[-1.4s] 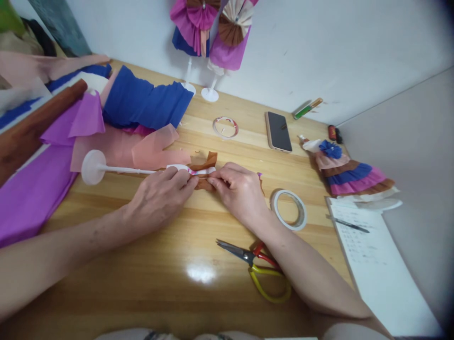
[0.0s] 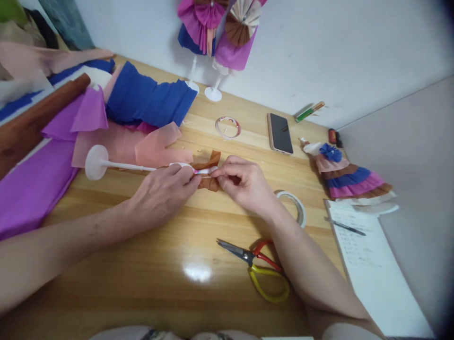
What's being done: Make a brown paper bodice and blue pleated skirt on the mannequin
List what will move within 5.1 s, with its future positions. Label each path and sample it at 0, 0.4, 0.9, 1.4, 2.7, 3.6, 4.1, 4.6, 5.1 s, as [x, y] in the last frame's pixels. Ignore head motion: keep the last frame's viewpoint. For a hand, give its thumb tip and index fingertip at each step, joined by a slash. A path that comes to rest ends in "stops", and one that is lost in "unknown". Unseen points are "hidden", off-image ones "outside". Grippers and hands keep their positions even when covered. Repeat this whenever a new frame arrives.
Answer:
small white mannequin on a stand: [181, 169] [180, 169] [181, 168] [180, 169] [183, 172] [184, 178] stops
brown paper bodice piece: [208, 171] [208, 170] [201, 173] [200, 174] [204, 172] [209, 173] [204, 177] stops
left hand: [185, 181]/[195, 180] [184, 181]/[194, 181] [184, 182]/[193, 180] [183, 181]/[193, 181] [176, 180]/[201, 179] [181, 186]/[208, 188] [182, 187]/[205, 184] [180, 186]/[204, 182] [178, 187]/[202, 184]
right hand: [221, 176]/[209, 179] [219, 166]/[209, 148] [206, 171]/[201, 176] [204, 174]/[199, 182] [207, 165]/[204, 170] [216, 157]/[214, 162] [207, 171]/[201, 177] [206, 176]/[198, 181] [209, 183]/[194, 176]

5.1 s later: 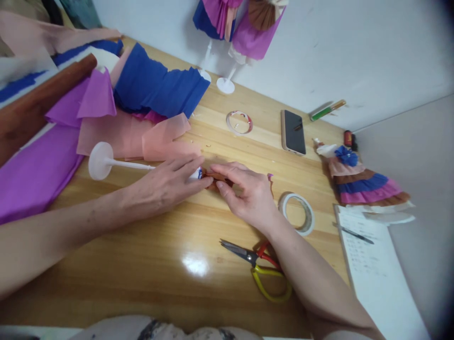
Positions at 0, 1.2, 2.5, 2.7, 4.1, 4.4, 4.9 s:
brown paper bodice piece: [214, 176] [213, 167] [210, 163] [211, 161] [213, 168] [213, 168] [212, 174]
left hand: [185, 182]/[210, 180] [185, 182]/[213, 174] [199, 165]/[203, 147] [199, 155]/[200, 139] [207, 176]/[205, 184] unknown
right hand: [219, 180]/[204, 172] [226, 181]/[215, 181] stops

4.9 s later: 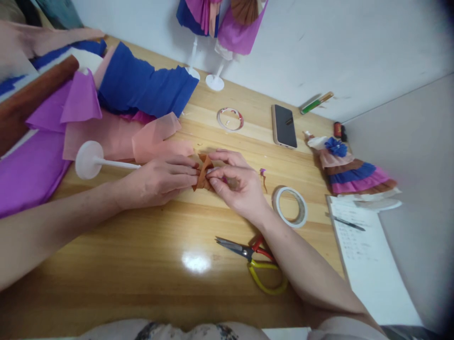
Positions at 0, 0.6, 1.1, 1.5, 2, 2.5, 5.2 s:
left hand: [192, 182]/[197, 192] [191, 181]/[201, 188] [193, 180]/[204, 181] [192, 183]/[206, 176] [191, 181]/[201, 176] [189, 178]/[207, 168] [188, 173]/[198, 178]
right hand: [212, 178]/[208, 182] [221, 167]/[220, 162] [211, 163]/[211, 162] [215, 166]/[216, 165] [216, 174]/[220, 174] [212, 177]/[215, 181] [214, 181]/[216, 188]

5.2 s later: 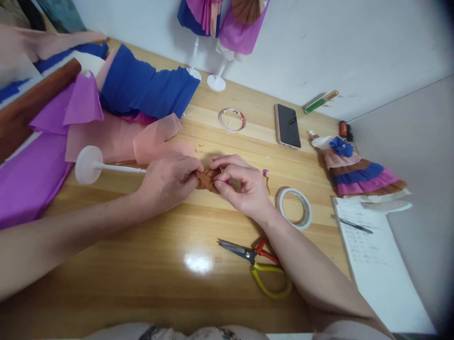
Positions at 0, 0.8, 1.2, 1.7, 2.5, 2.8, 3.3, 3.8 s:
small white mannequin on a stand: [183, 176] [184, 176] [183, 165] [191, 185] [221, 186] [238, 176] [246, 168] [237, 163]
brown paper bodice piece: [206, 179] [209, 178] [211, 160] [236, 156] [257, 137] [288, 120] [302, 104] [278, 101]
left hand: [190, 174]/[200, 179] [198, 185]/[205, 174] [196, 174]/[203, 150] [220, 158]/[232, 153] [220, 113]/[260, 156] [263, 100]/[263, 104] [263, 95]/[268, 76] [246, 73]/[258, 93]
right hand: [215, 182]/[218, 189] [231, 167]/[225, 170] [238, 165]/[234, 164] [282, 176]/[295, 144] [349, 156]/[330, 126] unknown

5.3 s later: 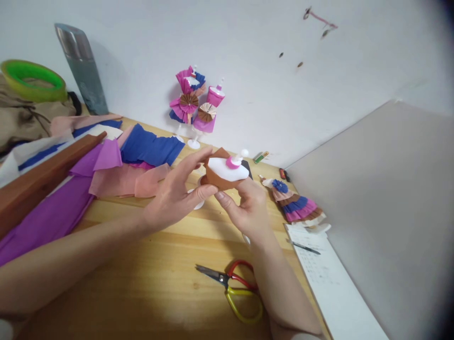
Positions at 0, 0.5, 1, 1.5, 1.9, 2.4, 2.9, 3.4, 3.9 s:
small white mannequin on a stand: [216, 183] [226, 185] [229, 191] [225, 184] [230, 188] [216, 188] [215, 188] [217, 190] [199, 170]
brown paper bodice piece: [219, 173] [229, 186] [230, 195] [227, 187] [234, 193] [232, 182] [236, 180] [242, 180] [226, 173]
left hand: [214, 186]/[217, 148] [219, 181]/[239, 167] [231, 184]/[237, 188] [223, 173]/[233, 178] [225, 184]/[250, 176] [215, 206]/[231, 172] [219, 199]/[220, 182] [222, 205]/[221, 188] [197, 179]/[202, 166]
right hand: [214, 191]/[211, 181] [246, 193]/[247, 176] [252, 203]/[244, 193] [252, 207]/[254, 173] [254, 194]/[259, 168] [259, 179]/[261, 166] [251, 188]/[266, 145] [265, 180]/[262, 146] [266, 182]/[262, 154]

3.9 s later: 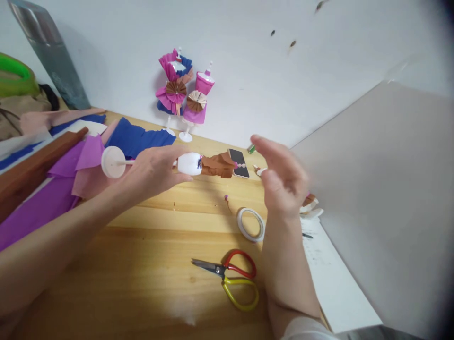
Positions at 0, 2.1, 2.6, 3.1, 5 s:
small white mannequin on a stand: [189, 164] [162, 178] [155, 185] [147, 193] [150, 197]
brown paper bodice piece: [217, 165] [184, 182] [177, 193] [169, 205] [170, 210]
scissors with red and yellow handles: [223, 270] [223, 270] [222, 273] [216, 219] [196, 216]
left hand: [187, 174]/[192, 160] [161, 181]/[160, 173] unknown
right hand: [257, 172]/[252, 143] [239, 276]/[221, 250] [244, 281]/[225, 267] [214, 246]/[212, 213] [199, 231]/[197, 216]

